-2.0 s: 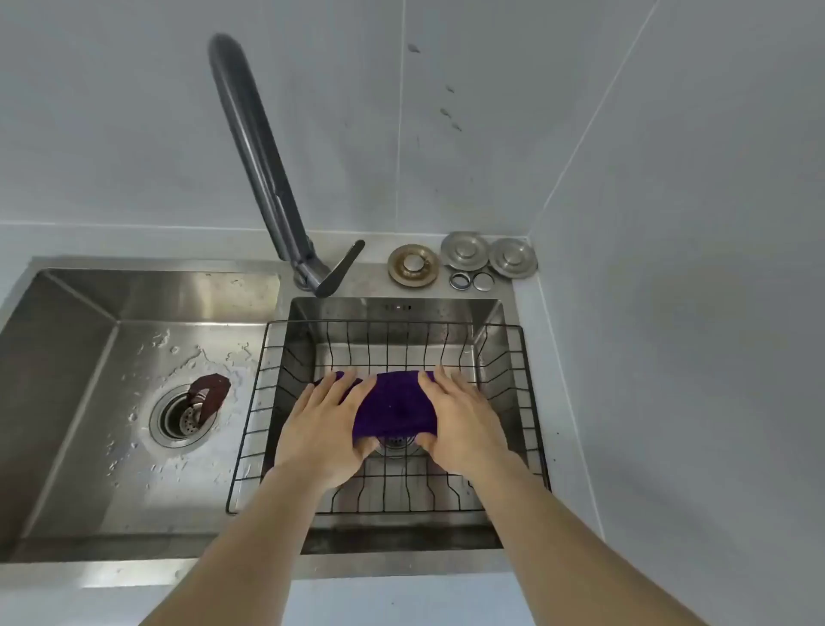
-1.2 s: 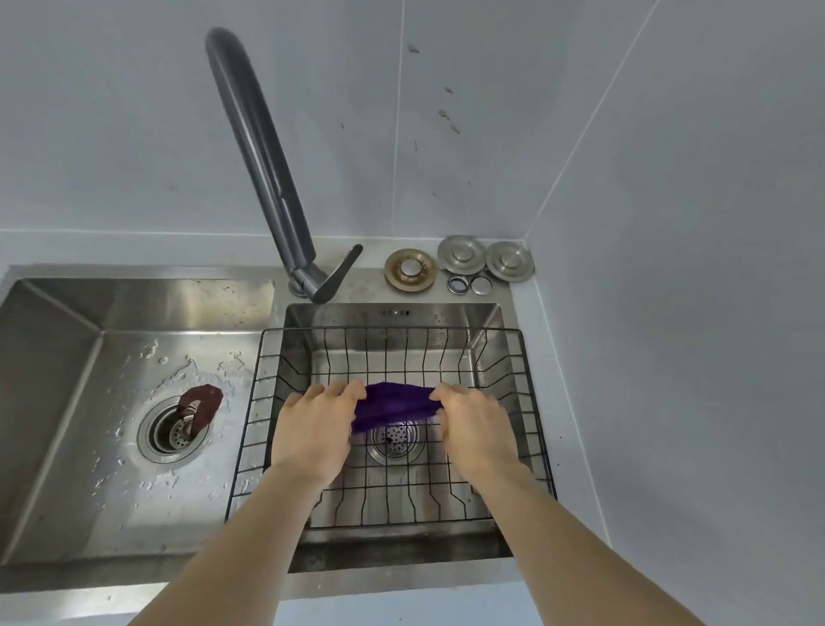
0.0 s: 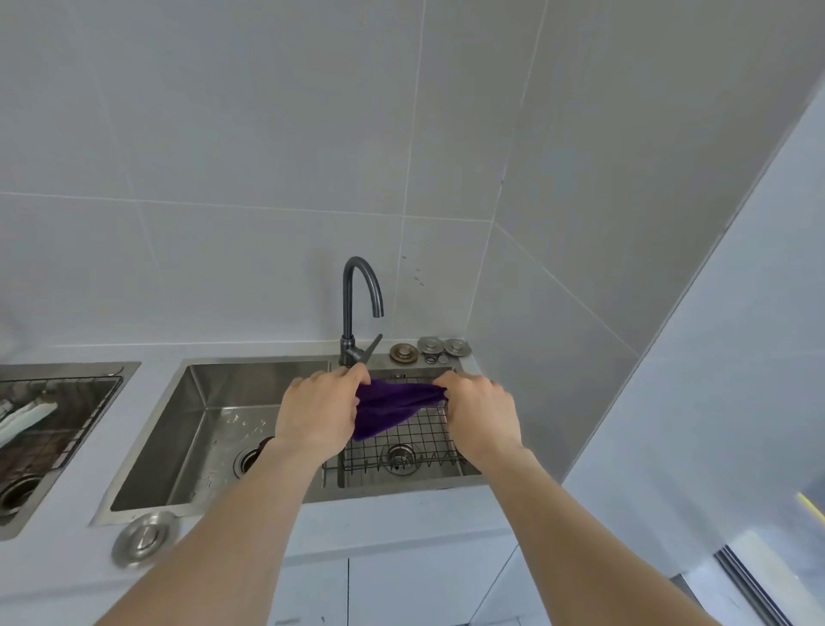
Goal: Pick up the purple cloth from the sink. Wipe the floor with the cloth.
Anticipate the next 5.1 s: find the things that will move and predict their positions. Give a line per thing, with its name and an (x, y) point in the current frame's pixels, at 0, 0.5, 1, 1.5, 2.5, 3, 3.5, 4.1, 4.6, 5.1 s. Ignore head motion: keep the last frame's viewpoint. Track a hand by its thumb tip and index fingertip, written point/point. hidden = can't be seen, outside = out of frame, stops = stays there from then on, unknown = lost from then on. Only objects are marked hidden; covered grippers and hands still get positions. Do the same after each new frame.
purple cloth: (389, 405) (469, 563) outside outside outside outside outside outside outside outside
left hand: (355, 390)/(368, 375) (429, 550)/(437, 531) outside outside outside outside outside outside outside outside
right hand: (460, 399)/(439, 385) (558, 544)/(524, 529) outside outside outside outside outside outside outside outside

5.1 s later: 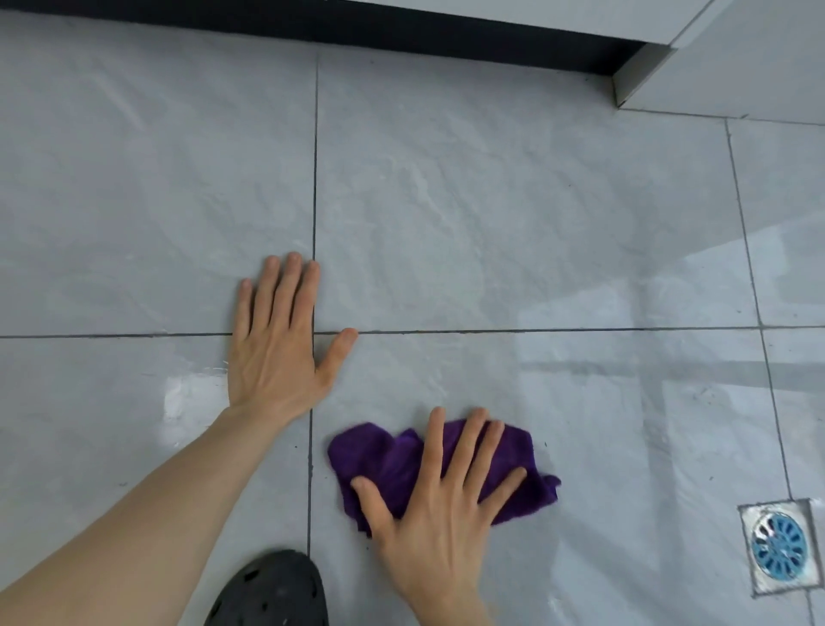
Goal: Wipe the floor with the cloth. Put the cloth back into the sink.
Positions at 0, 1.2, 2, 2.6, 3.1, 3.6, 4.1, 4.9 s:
purple cloth: (438, 474) (453, 386) (429, 320) (426, 326) (411, 356) (350, 380) (381, 432) hidden
left hand: (346, 326)/(305, 264) (338, 324)/(303, 262) (340, 318)/(303, 261) (380, 352)/(399, 303) (363, 395)/(377, 351) (303, 426)/(312, 388) (342, 453)/(360, 425) unknown
right hand: (359, 475)/(441, 412) (383, 390)/(454, 326) (398, 307)/(453, 263) (438, 367)/(449, 313) (443, 389)/(434, 350) (386, 415)/(372, 381) (454, 449)/(411, 424) unknown

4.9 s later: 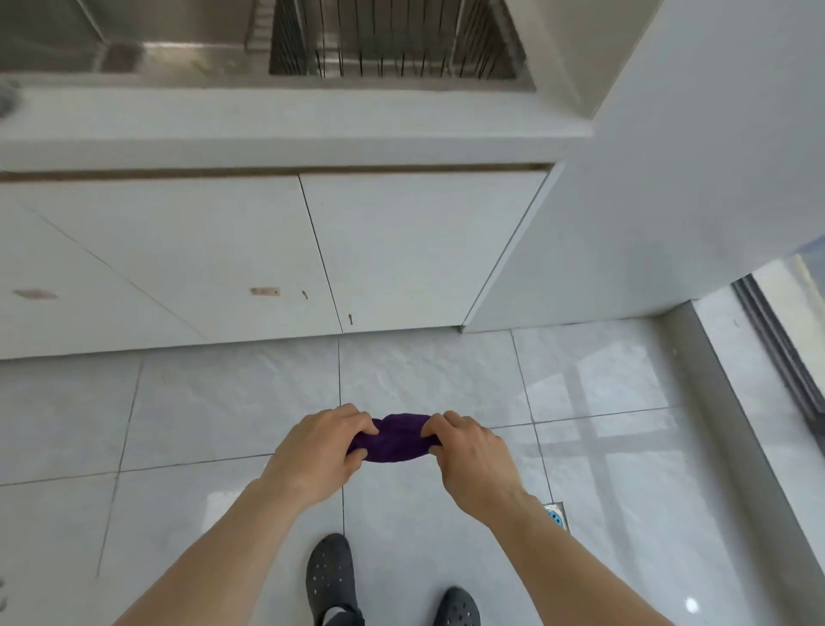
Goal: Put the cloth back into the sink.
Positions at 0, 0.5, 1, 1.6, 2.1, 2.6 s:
purple cloth: (393, 438) (408, 86) hidden outside outside outside
left hand: (361, 445)/(376, 428) (302, 82)/(367, 55) unknown
right hand: (439, 440)/(425, 429) (568, 85)/(516, 53) unknown

